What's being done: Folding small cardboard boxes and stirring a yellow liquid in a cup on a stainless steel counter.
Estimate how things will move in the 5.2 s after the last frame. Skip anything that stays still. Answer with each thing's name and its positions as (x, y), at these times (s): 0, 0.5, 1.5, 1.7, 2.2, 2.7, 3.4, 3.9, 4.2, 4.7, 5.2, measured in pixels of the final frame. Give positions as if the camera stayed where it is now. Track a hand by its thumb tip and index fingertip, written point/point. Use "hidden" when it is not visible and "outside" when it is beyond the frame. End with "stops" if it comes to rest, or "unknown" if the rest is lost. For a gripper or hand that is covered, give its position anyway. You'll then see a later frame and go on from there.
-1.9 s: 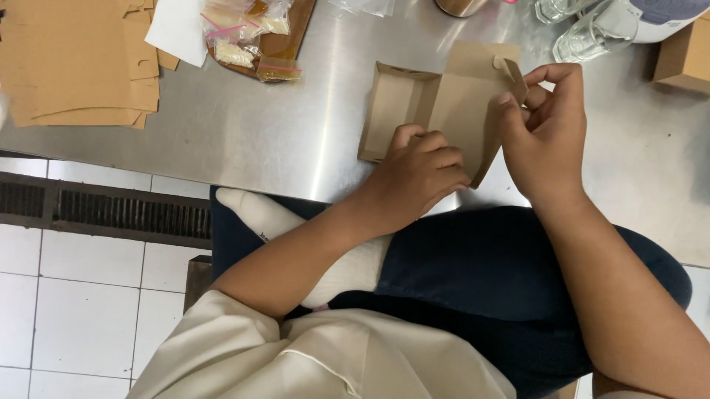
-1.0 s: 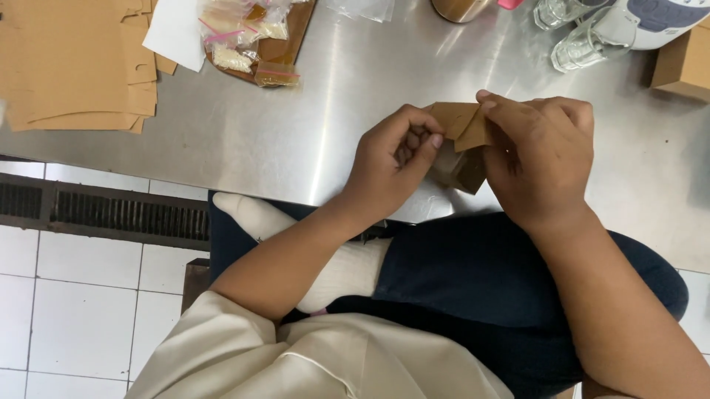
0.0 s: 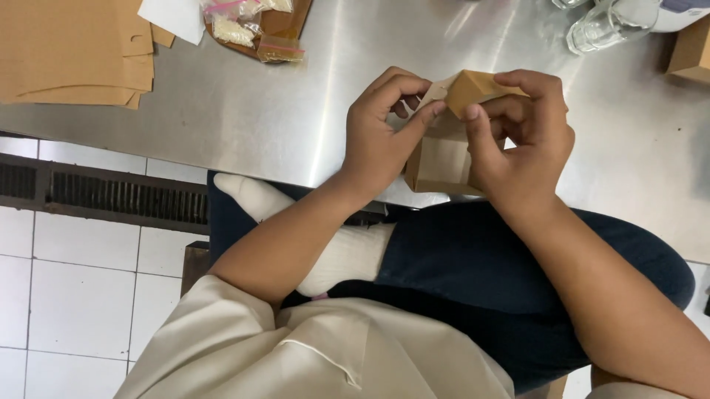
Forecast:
small open brown cardboard box: (455, 133) (468, 133) (479, 122) (485, 116) (488, 110) (493, 105) (492, 105) (488, 111) (479, 114) (477, 105) (481, 86)
left hand: (442, 104)/(434, 100) (436, 98)/(432, 96) (450, 108)/(450, 109) (450, 108)/(451, 108) (447, 103)/(450, 107) (452, 111)/(450, 111) (457, 120)/(452, 121) (459, 127)/(467, 89) (459, 124)/(462, 85) (451, 108)/(441, 96) (443, 101)/(442, 92)
right hand: (470, 103)/(503, 86) (481, 92)/(528, 83) (469, 105)/(478, 105) (463, 107)/(473, 107) (466, 111)/(469, 107) (463, 120)/(467, 108) (466, 119)/(466, 108) (472, 123)/(463, 104) (461, 119)/(463, 98) (463, 120)/(466, 114) (474, 107)/(478, 106)

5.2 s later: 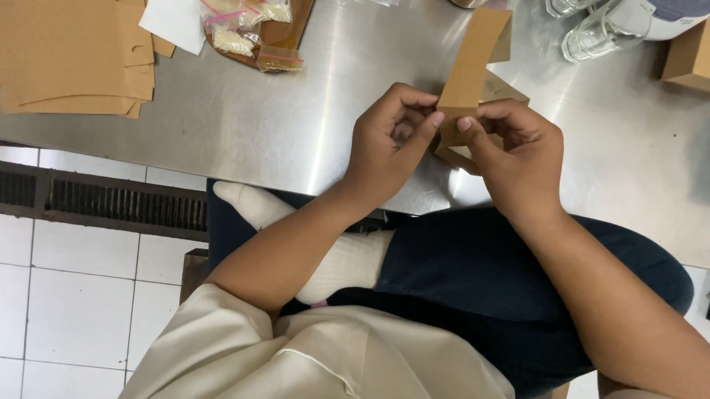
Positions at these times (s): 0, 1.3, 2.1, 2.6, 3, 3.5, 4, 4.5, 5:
small open brown cardboard box: (475, 98) (461, 126) (450, 155) (477, 131) (647, 118) (623, 133) (635, 117) (636, 84) (629, 82)
left hand: (437, 113)/(436, 103) (444, 133)/(454, 94) (434, 125)/(430, 138) (449, 141)/(450, 98) (441, 125)/(443, 86) (440, 134)/(446, 98) (434, 142)/(441, 107) (432, 147)/(437, 113) (427, 107)/(407, 50)
right hand: (468, 117)/(472, 116) (465, 125)/(457, 112) (475, 131)/(465, 139) (500, 125)/(491, 116) (688, 103)/(685, 92) (688, 106)/(675, 89) (671, 119)/(678, 109) (691, 78)/(706, 64) (593, 64)/(596, 51)

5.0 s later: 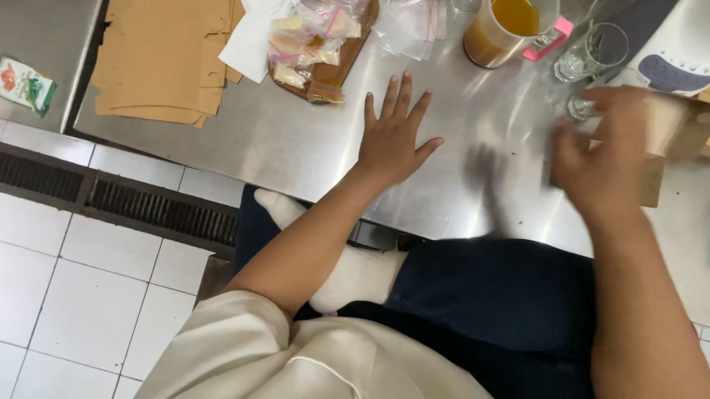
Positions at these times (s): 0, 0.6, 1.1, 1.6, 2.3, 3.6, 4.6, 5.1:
small clear zip bag: hidden hidden hidden hidden (412, 44) (472, 79) (479, 76) (481, 62)
left hand: (443, 140)/(429, 93) (432, 77)/(409, 38) (446, 95)/(438, 74) (459, 86)/(446, 47) (428, 69)/(421, 58) (479, 75)/(473, 77) (482, 72)/(477, 75) (481, 69)/(479, 82)
right hand: (584, 118)/(585, 108) (447, 163)/(446, 132) (473, 129)/(470, 111) (481, 74)/(478, 58) (463, 102)/(455, 84) (486, 73)/(486, 70) (477, 90)/(480, 86) (472, 90)/(481, 90)

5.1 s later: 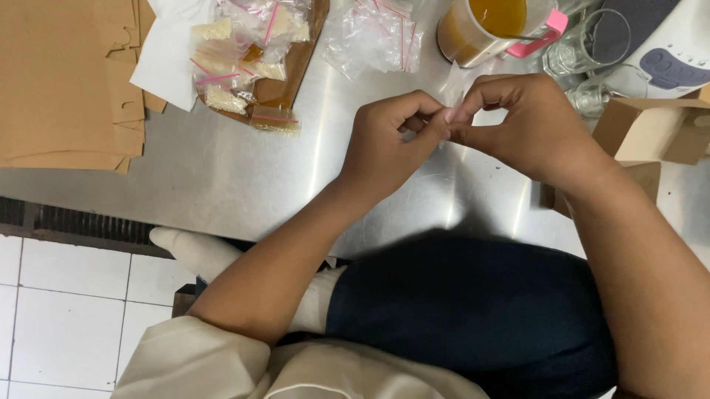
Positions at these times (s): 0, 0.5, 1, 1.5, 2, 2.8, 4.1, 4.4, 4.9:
small clear zip bag: (453, 98) (450, 102) (438, 97) (449, 85) (446, 86) (452, 88) (433, 103) stops
left hand: (451, 117)/(450, 130) (449, 115)/(448, 123) (435, 102)/(439, 108) (446, 111)/(446, 116) (440, 107)/(446, 111) (441, 110)/(440, 122) (435, 105)/(425, 122) (436, 108)/(429, 123) (432, 99)/(430, 121)
right hand: (444, 127)/(455, 130) (441, 128)/(449, 125) (448, 107)/(452, 110) (444, 118)/(450, 117) (447, 116)/(450, 110) (437, 119)/(445, 120) (446, 107)/(444, 113) (438, 116)/(443, 122) (439, 116)/(439, 111)

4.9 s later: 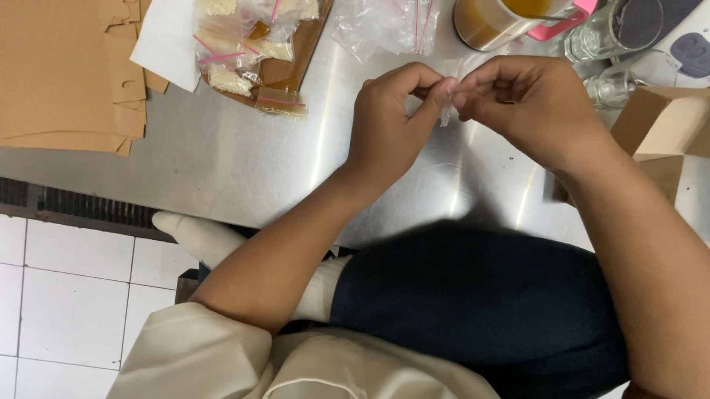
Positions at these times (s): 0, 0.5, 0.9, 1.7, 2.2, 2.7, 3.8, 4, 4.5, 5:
small clear zip bag: (451, 91) (445, 81) (462, 69) (461, 88) (456, 91) (460, 99) (457, 112) (455, 112) (441, 106) (466, 122)
left hand: (452, 82)/(448, 106) (448, 85)/(443, 102) (457, 88)/(451, 107) (450, 86)/(442, 102) (447, 88)/(436, 106) (436, 95)/(465, 73) (441, 103)/(440, 113) (434, 99)/(425, 111) (434, 75)/(429, 85) (450, 82)/(439, 80)
right hand: (456, 101)/(457, 96) (459, 107)/(456, 101) (459, 98)/(455, 99) (477, 89)/(478, 93) (469, 91)/(484, 67) (476, 88)/(468, 85) (478, 116)/(465, 114) (495, 112)/(480, 113) (467, 92)/(467, 92) (463, 108)/(447, 123)

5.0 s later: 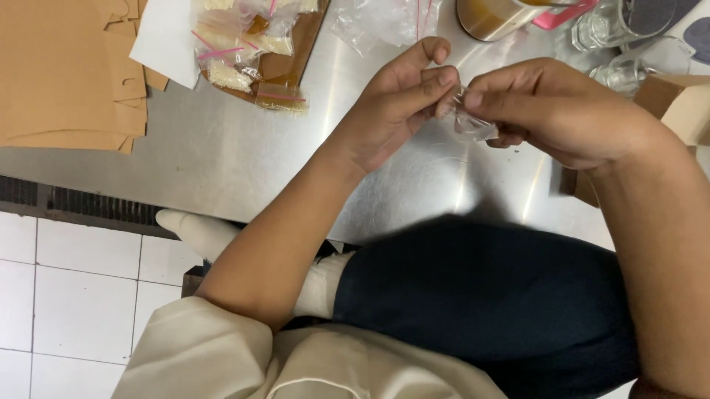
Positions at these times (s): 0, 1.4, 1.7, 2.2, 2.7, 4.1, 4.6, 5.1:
small clear zip bag: (470, 115) (448, 118) (465, 134) (457, 113) (455, 113) (469, 87) (497, 60) (478, 66)
left hand: (454, 75)/(442, 72) (448, 82)/(455, 112) (457, 103)/(456, 129) (455, 83)/(454, 105) (453, 81)/(468, 77) (447, 66)/(451, 55) (458, 79)/(460, 77) (440, 63)/(441, 67)
right hand: (467, 101)/(451, 117) (469, 112)/(460, 136) (474, 156)/(444, 145) (465, 116)/(460, 134) (458, 113)/(449, 136) (489, 71)/(483, 78) (521, 35)/(515, 37) (495, 76)/(499, 35)

